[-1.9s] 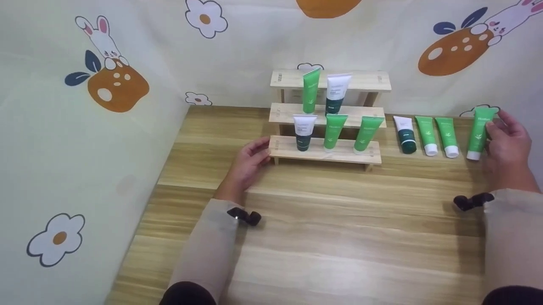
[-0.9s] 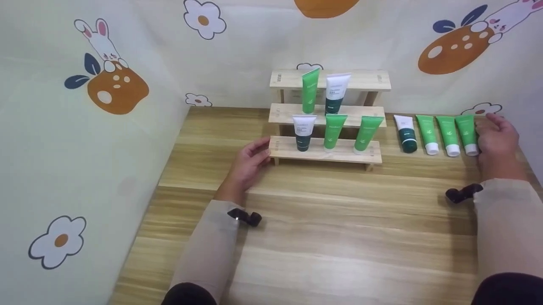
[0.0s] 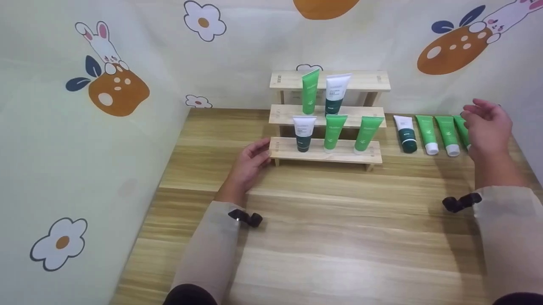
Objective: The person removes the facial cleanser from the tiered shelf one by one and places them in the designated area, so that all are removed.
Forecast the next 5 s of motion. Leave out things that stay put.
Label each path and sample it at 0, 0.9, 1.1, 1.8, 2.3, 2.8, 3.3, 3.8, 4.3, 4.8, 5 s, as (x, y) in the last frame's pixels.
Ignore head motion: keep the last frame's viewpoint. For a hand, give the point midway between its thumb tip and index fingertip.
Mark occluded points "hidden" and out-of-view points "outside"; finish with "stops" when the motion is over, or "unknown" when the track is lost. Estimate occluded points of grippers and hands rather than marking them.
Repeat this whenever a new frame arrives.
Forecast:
white and dark green tube: (336, 94) (336, 94) (336, 94) (336, 94) (336, 94) (335, 94) (350, 97) (373, 99) (402, 103) (414, 128) (411, 137)
right hand: (464, 106) (417, 94) (405, 92) (366, 82) (351, 79) (340, 80) (355, 82) (382, 84) (414, 84) (425, 108) (421, 117)

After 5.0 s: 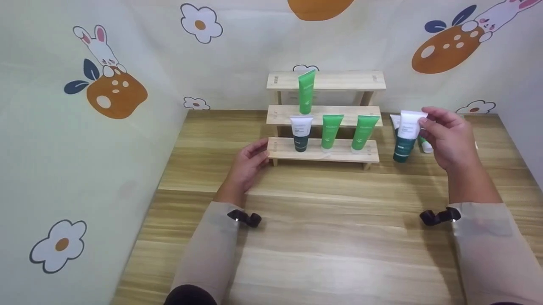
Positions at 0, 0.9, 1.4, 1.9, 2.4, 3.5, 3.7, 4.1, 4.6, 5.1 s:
white and dark green tube: (407, 136) (394, 162) (391, 168) (389, 172) (389, 173) stops
right hand: (417, 116) (397, 140) (392, 148) (390, 153) (390, 153) (394, 153) (398, 151) (404, 145) (398, 122) (389, 92)

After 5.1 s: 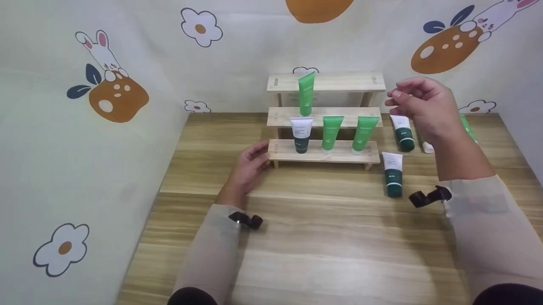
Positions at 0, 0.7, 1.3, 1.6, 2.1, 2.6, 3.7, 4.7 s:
green tube with white cap: (306, 93) (306, 93) (306, 93) (307, 94) (310, 95) (330, 94) (394, 100) (422, 146)
right hand: (389, 93) (344, 73) (314, 73) (307, 80) (313, 82) (333, 80) (404, 85) (428, 124)

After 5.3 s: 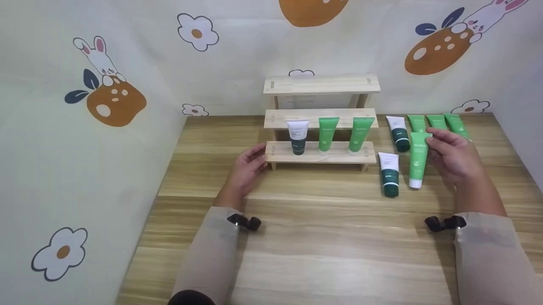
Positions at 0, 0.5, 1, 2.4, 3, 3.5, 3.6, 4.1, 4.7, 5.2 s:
green tube with white cap: (418, 159) (420, 168) (414, 175) (417, 179) stops
green tube with white cap: (360, 136) (360, 136) (360, 136) (360, 136) (360, 136) (360, 136) (360, 136) (360, 136) (361, 136) (377, 137)
right hand: (423, 135) (420, 142) (414, 149) (420, 148) (398, 137) (380, 132) (378, 131) (370, 126) (370, 125) (384, 123)

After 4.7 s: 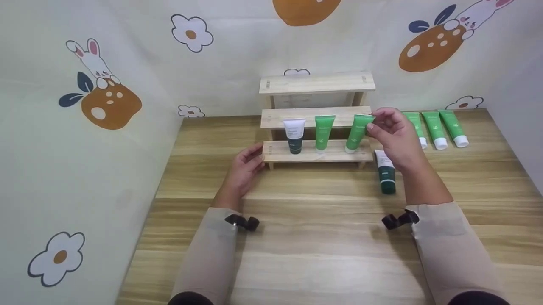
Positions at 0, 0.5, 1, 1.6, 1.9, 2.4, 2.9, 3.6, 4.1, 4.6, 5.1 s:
green tube with white cap: (357, 134) (373, 135) (399, 140) (432, 149) (437, 153) (443, 164) (441, 171) (437, 172) stops
right hand: (366, 122) (380, 121) (405, 121) (435, 128) (440, 132) (439, 138) (437, 145) (431, 148) (432, 147) (435, 145) (426, 136)

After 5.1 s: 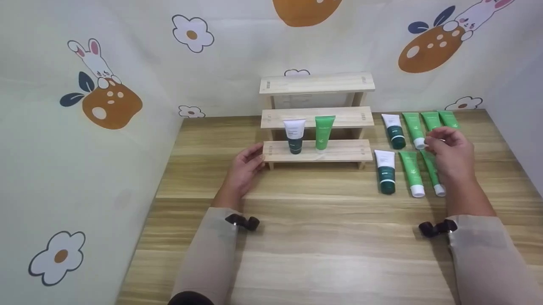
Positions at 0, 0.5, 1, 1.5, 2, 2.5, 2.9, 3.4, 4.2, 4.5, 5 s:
green tube with white cap: (323, 134) (323, 134) (323, 134) (323, 134) (323, 135) (330, 135) (347, 135) (374, 136) (422, 136) (440, 140) (460, 149)
right hand: (425, 137) (386, 133) (355, 129) (336, 124) (328, 123) (336, 122) (354, 122) (385, 121) (434, 118) (453, 117) (473, 125)

